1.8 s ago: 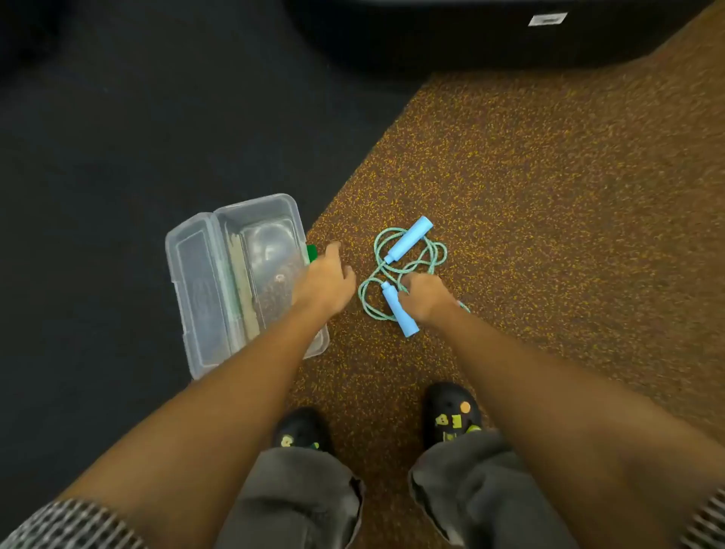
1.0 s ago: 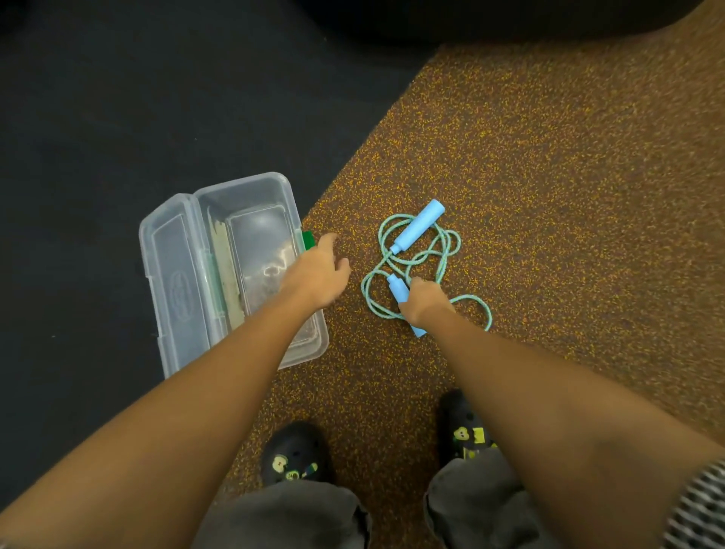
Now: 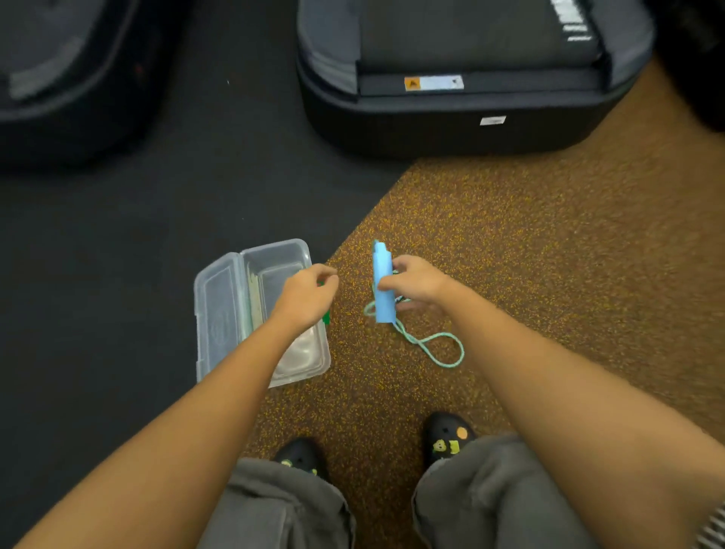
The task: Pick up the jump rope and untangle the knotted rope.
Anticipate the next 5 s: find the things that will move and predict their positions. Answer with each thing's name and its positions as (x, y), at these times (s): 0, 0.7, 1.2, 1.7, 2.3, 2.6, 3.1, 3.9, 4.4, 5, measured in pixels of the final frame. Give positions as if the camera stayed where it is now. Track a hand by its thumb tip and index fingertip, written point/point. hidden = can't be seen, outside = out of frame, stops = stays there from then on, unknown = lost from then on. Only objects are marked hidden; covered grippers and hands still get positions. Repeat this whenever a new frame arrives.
green jump rope with blue handles: (392, 308) (386, 302) (374, 288) (395, 275) (405, 286) (401, 274) (370, 283) (384, 268) (358, 285) (428, 296)
left hand: (335, 274)/(339, 269) (345, 220)/(353, 251) (320, 207)/(313, 250) (330, 234)/(345, 246) (419, 248)/(395, 257) (361, 233)/(373, 239) (352, 213)/(360, 230) (252, 130)/(269, 145) (347, 173)/(365, 191) (376, 186)/(370, 225)
right hand: (376, 285)/(379, 272) (351, 294)/(351, 269) (374, 269)/(371, 284) (379, 231)/(383, 250) (392, 207)/(396, 227) (460, 182)/(457, 201) (461, 230)/(480, 211) (463, 332)/(460, 320) (366, 206)/(356, 228) (395, 216)/(406, 248)

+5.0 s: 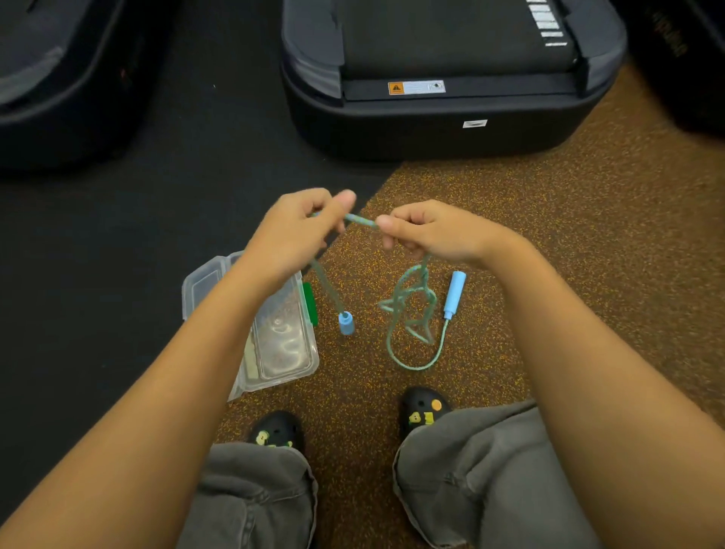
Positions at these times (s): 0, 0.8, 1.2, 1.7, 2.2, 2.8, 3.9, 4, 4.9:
green jump rope with blue handles: (408, 297) (388, 285) (385, 279) (372, 299) (372, 271) (375, 273) (389, 307) (387, 304) (383, 296)
left hand: (352, 190)/(347, 228) (356, 262)/(358, 282) (285, 249)/(292, 269) (361, 213)/(372, 237) (263, 147)/(276, 167) (286, 159)/(302, 185) (349, 265)/(349, 206) (380, 279)/(381, 241) (386, 235)/(389, 253)
right hand: (373, 219)/(384, 250) (451, 204)/(430, 205) (492, 221)/(504, 210) (337, 288)/(351, 288) (428, 307)/(436, 305) (378, 306)/(398, 261) (385, 185)/(355, 240) (394, 178)/(349, 233) (395, 177)/(412, 209)

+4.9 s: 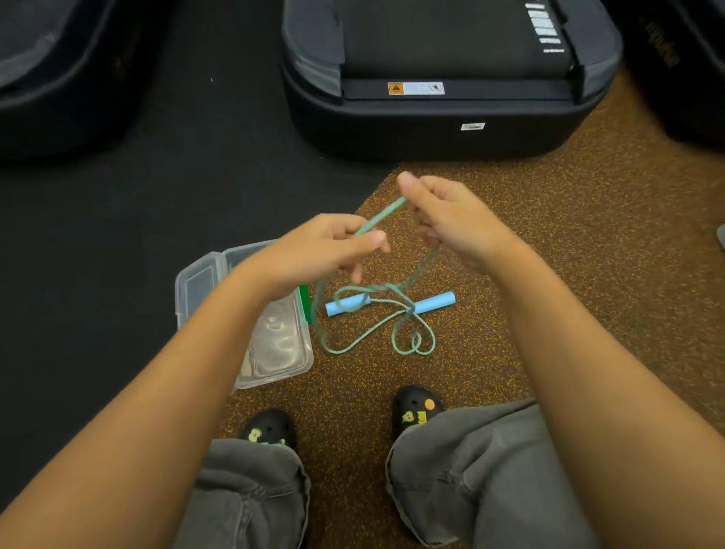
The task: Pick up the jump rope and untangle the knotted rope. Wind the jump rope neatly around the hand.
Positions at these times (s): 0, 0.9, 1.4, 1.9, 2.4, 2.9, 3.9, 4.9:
green jump rope with blue handles: (383, 294) (374, 295) (383, 283) (363, 294) (368, 296) (374, 299) (350, 288) (337, 283)
left hand: (388, 234)/(390, 251) (349, 179)/(382, 183) (371, 274)/(374, 300) (348, 199)/(367, 219) (386, 228)/(415, 273) (387, 247)/(391, 267) (338, 202)/(360, 198) (308, 179)/(360, 177)
right hand: (397, 177)/(413, 208) (356, 250)/(346, 269) (513, 141)/(497, 135) (347, 309)/(340, 305) (391, 194)/(382, 212) (386, 242)/(362, 185) (342, 284)/(368, 299) (344, 281)/(361, 289)

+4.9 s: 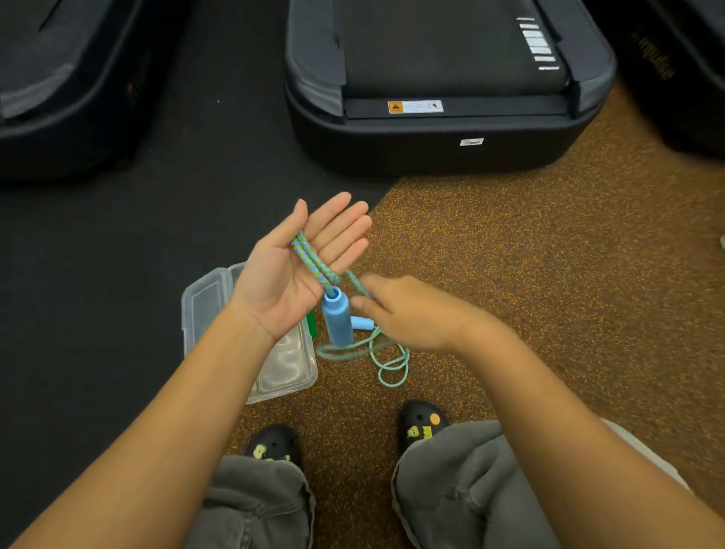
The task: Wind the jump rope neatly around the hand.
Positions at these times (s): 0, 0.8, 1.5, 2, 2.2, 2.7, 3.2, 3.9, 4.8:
green jump rope with blue handles: (340, 300) (360, 310) (321, 288) (350, 295) (344, 297) (330, 272) (358, 301) (360, 314) (358, 288)
left hand: (311, 202)/(360, 198) (378, 257)/(409, 285) (309, 216)/(339, 212) (363, 228)/(389, 299) (374, 235)/(395, 289) (321, 208)/(353, 193) (382, 244)/(357, 315) (381, 249)/(430, 263) (389, 243)/(362, 319)
right hand: (346, 298)/(364, 306) (373, 243)/(376, 254) (336, 320)/(342, 321) (343, 264)/(379, 253) (352, 240)/(400, 248) (340, 286)/(348, 291) (358, 268)/(373, 269) (365, 268)/(353, 279) (368, 267)/(374, 264)

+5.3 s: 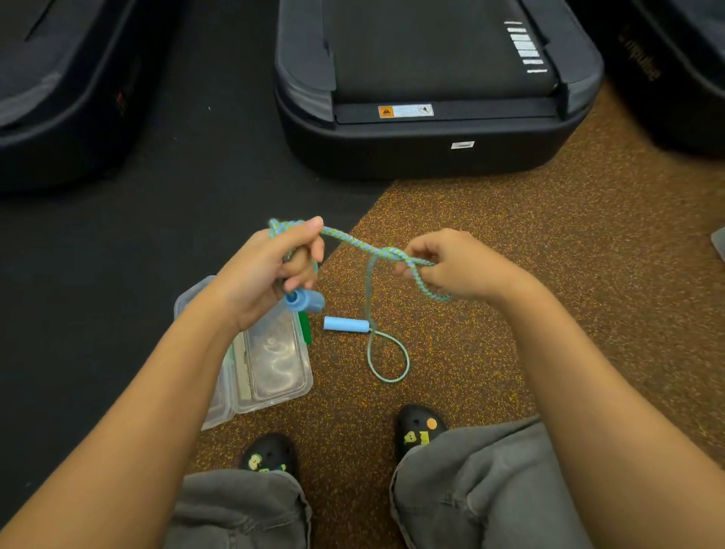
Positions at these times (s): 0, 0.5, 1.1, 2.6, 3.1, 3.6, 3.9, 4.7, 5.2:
green jump rope with blue handles: (346, 266) (349, 271) (320, 261) (324, 275) (349, 296) (310, 254) (306, 259) (334, 285) (310, 258)
left hand: (324, 222)/(320, 259) (319, 219)/(317, 256) (255, 195)/(261, 223) (349, 247)/(356, 222) (365, 225)/(374, 301) (305, 202)/(327, 181) (312, 223)/(313, 200) (337, 221)/(336, 255) (292, 203)/(329, 190)
right hand: (400, 272)/(397, 277) (394, 261)/(387, 268) (421, 291)/(447, 284) (335, 298)/(341, 297) (348, 249)/(377, 247) (341, 294)/(347, 295) (324, 301)/(335, 303) (350, 241)/(348, 251) (331, 295)/(342, 299)

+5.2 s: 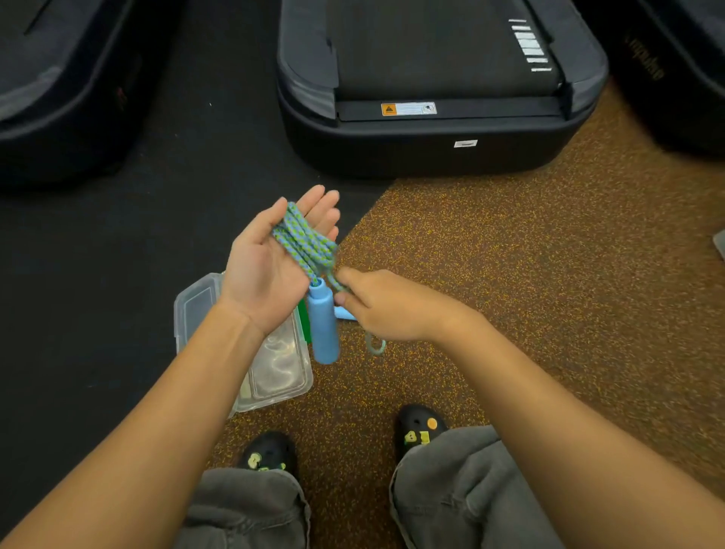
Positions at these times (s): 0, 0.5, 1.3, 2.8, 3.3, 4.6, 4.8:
green jump rope with blue handles: (313, 257) (353, 290) (317, 251) (328, 263) (349, 282) (338, 290) (339, 289)
left hand: (295, 200)/(332, 188) (363, 240)/(402, 257) (296, 196)/(347, 190) (334, 222)/(338, 203) (360, 225)/(390, 289) (352, 247)/(353, 270) (364, 248)/(360, 268)
right hand: (333, 294)/(344, 298) (345, 272)/(367, 274) (356, 285)/(365, 300) (348, 290)/(357, 293) (354, 263)/(367, 268) (340, 223)/(345, 263) (337, 221)/(347, 260)

